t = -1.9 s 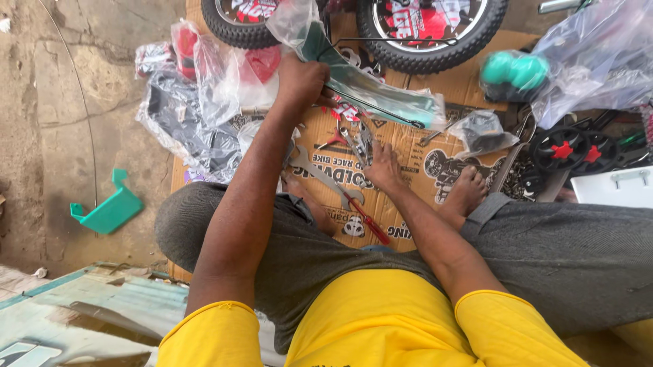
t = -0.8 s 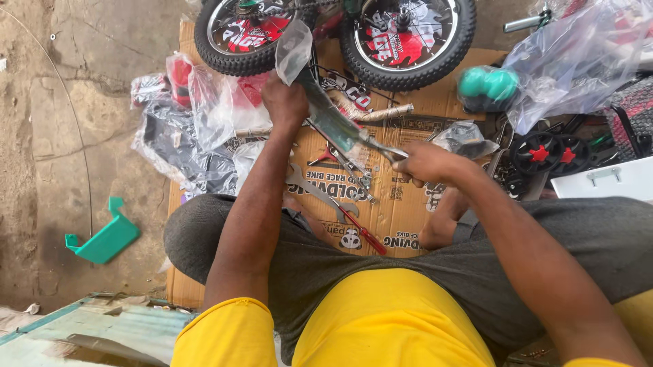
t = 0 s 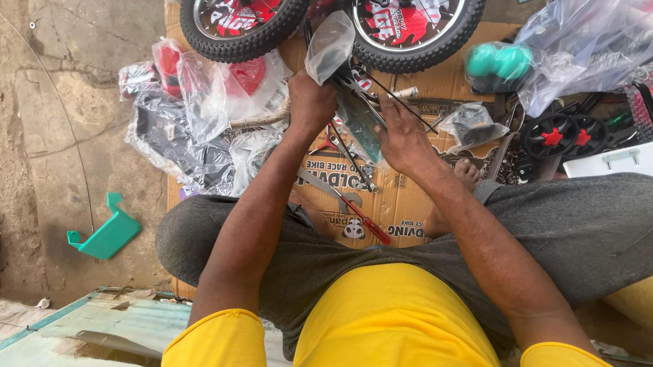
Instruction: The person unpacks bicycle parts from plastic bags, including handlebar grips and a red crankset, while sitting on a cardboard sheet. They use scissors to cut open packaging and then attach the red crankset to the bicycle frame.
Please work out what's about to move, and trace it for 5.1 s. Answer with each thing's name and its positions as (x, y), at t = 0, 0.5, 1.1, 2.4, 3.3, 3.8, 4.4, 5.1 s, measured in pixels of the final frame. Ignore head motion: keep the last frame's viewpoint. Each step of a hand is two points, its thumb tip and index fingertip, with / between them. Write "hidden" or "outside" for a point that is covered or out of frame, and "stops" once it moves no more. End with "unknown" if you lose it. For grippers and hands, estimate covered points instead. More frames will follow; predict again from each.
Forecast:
green mudguard in plastic wrap with wire stays: (347, 97) (348, 102) (346, 109) (334, 112) (340, 108) stops
metal pliers: (367, 102) (364, 97) (375, 111) (347, 106) (353, 105) stops
left hand: (325, 84)/(326, 83) (330, 90)/(332, 75) (333, 97)/(331, 81) stops
right hand: (380, 128)/(385, 95) (383, 130)/(387, 93) (388, 140)/(394, 113) (357, 132)/(363, 106) (364, 130)/(367, 111) stops

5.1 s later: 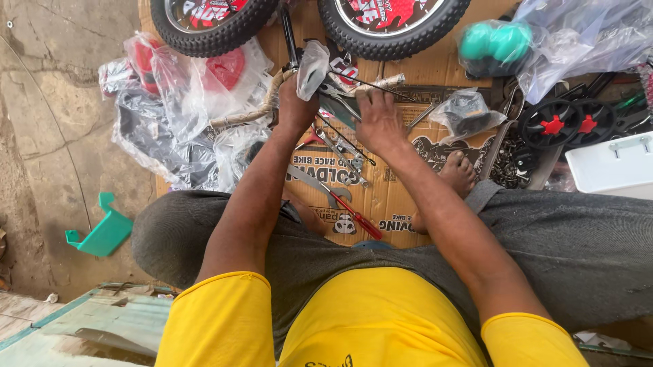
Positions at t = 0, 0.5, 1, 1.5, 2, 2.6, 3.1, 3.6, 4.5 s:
right hand: (353, 119)/(358, 96) (348, 123)/(354, 99) (346, 127)/(352, 101) (351, 124)/(358, 92) (353, 119)/(356, 90) (341, 130)/(348, 107) (362, 127)/(359, 98) (361, 125)/(356, 92) (363, 127)/(357, 102)

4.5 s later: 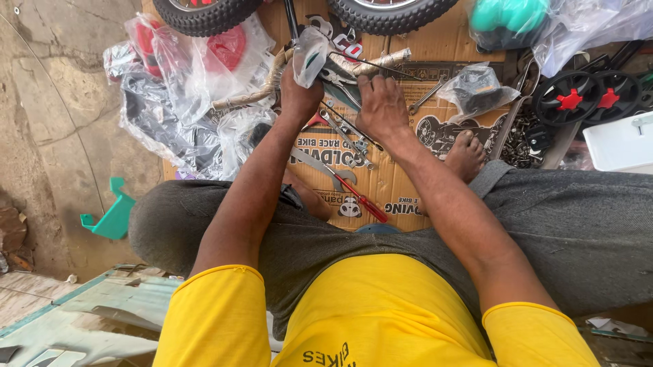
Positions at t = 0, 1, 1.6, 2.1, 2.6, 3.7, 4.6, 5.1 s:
green mudguard in plastic wrap with wire stays: (326, 84) (330, 85) (327, 81) (331, 84) (337, 87) (341, 78) (283, 68) (291, 58)
metal pliers: (342, 81) (348, 90) (341, 82) (348, 87) (355, 90) (401, 122) stops
red-handled screwdriver: (362, 199) (362, 199) (362, 199) (362, 199) (362, 199) (362, 199) (364, 199) (349, 138)
left hand: (312, 73)/(313, 52) (315, 74)/(316, 60) (314, 73)/(316, 56) (319, 76)/(319, 61) (325, 74)/(326, 50) (326, 73)/(301, 40) (248, 39)/(293, 17) (296, 33)/(309, 21)
right hand: (369, 107)/(362, 81) (358, 119)/(360, 89) (374, 103)/(363, 72) (373, 115)/(362, 83) (362, 118)/(354, 90) (359, 57)/(375, 55) (359, 193)/(360, 186) (371, 143)/(376, 138)

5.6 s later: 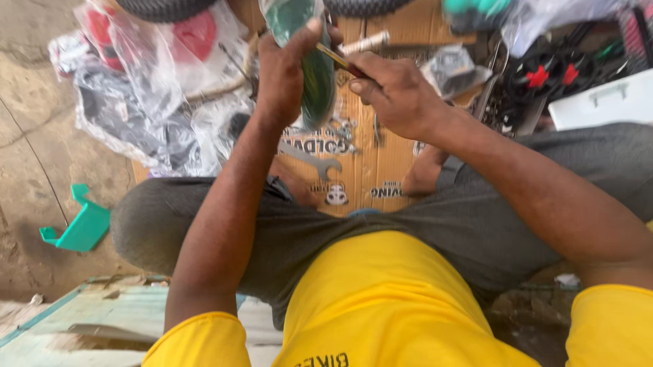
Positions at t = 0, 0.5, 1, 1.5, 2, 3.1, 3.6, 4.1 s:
green mudguard in plastic wrap with wire stays: (311, 66) (306, 57) (333, 67) (329, 62) (336, 46) (302, 55) (318, 64) (358, 84)
red-handled screwdriver: (349, 66) (404, 107) (403, 117) stops
large black-handled scissors: hidden hidden hidden hidden (460, 23) (387, 44) (376, 76) (483, 23)
bag of turquoise and black parts: (475, 12) (475, 12) outside (484, 9) outside (415, 42) stops
large clear plastic bag: (551, 16) (551, 16) (551, 16) (551, 16) outside (491, 36) stops
left hand: (315, 28)/(328, 31) (307, 22)/(321, 44) (345, 37)/(347, 59) (343, 39)/(345, 57) (350, 22)/(355, 40) (272, 2)/(322, 25) (318, 17)/(346, 51) (378, 62)/(374, 94)
right hand: (350, 75)/(344, 62) (390, 79)/(392, 82) (459, 10)/outside (488, 39)/(533, 14) (485, 20)/(487, 31) (395, 55)/(390, 51) (375, 82)/(380, 79) (392, 94)/(404, 83)

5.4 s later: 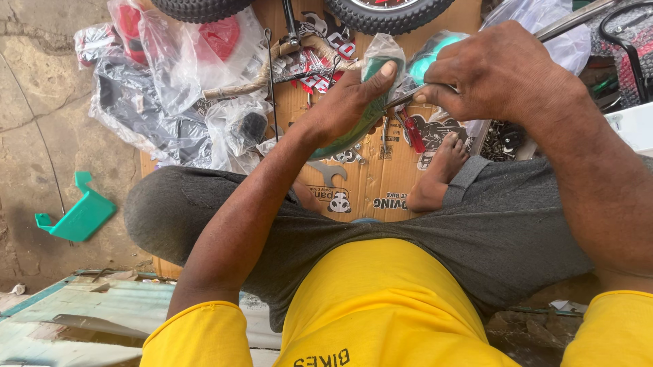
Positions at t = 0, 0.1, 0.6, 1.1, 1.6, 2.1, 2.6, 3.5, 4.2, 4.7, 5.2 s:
green mudguard in plastic wrap with wire stays: (371, 108) (370, 107) (365, 85) (338, 53) (353, 49) (340, 57) (301, 23) (339, 21) (337, 15) (345, 25) (348, 32)
metal pliers: (388, 131) (388, 131) (388, 131) (388, 131) (388, 131) (388, 131) (388, 131) (384, 115) (380, 99) (381, 102) (377, 109)
large black-handled scissors: (531, 39) (531, 42) (486, 57) (472, 76) (484, 78) (461, 126) (374, 69) (355, 175) stops
left hand: (388, 71)/(392, 99) (388, 70)/(394, 100) (378, 69)/(378, 101) (350, 44)/(351, 82) (367, 48)/(364, 82) (352, 55)/(351, 85) (324, 9)/(326, 26) (341, 16)/(361, 24) (347, 16)/(355, 42) (354, 32)/(362, 33) (359, 37)/(366, 52)
right hand: (426, 100)/(441, 81) (424, 100)/(438, 83) (395, 112)/(419, 101) (393, 92)/(408, 99) (411, 97)/(407, 83) (395, 125)/(386, 102) (375, 80)/(369, 72) (378, 128)/(392, 107) (398, 131)/(385, 121) (401, 128)/(387, 123) (391, 126)/(381, 133)

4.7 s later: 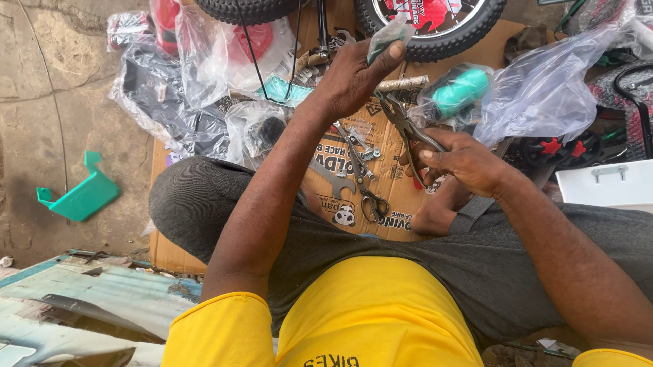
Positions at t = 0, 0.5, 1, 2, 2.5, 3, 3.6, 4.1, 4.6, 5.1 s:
green mudguard in plastic wrap with wire stays: (382, 47) (385, 54) (380, 48) (379, 49) (380, 51) (371, 48) (438, 72) (628, 101) (563, 168) (563, 168)
metal pliers: (404, 124) (401, 130) (393, 129) (391, 134) (392, 132) (381, 129) (403, 166) stops
paper-wrapped handlebar: (321, 57) (321, 57) (321, 57) (321, 57) (321, 57) (321, 57) (321, 57) (321, 57) (338, 64) (344, 68)
left hand: (393, 56)/(395, 57) (397, 61)/(396, 75) (390, 53)/(378, 83) (402, 63)/(377, 88) (403, 66)/(380, 84) (392, 57)/(374, 64) (444, 42)/(440, 51) (433, 58)/(422, 58) (353, 29)/(348, 25) (315, 41)/(311, 39)
right hand: (421, 152)/(406, 144) (412, 149)/(399, 154) (405, 149)/(385, 145) (404, 150)/(385, 145) (409, 150)/(387, 150) (387, 153)/(378, 146) (405, 122)/(413, 108) (613, 98)/(638, 87) (438, 81)/(444, 64) (387, 103)/(387, 90)

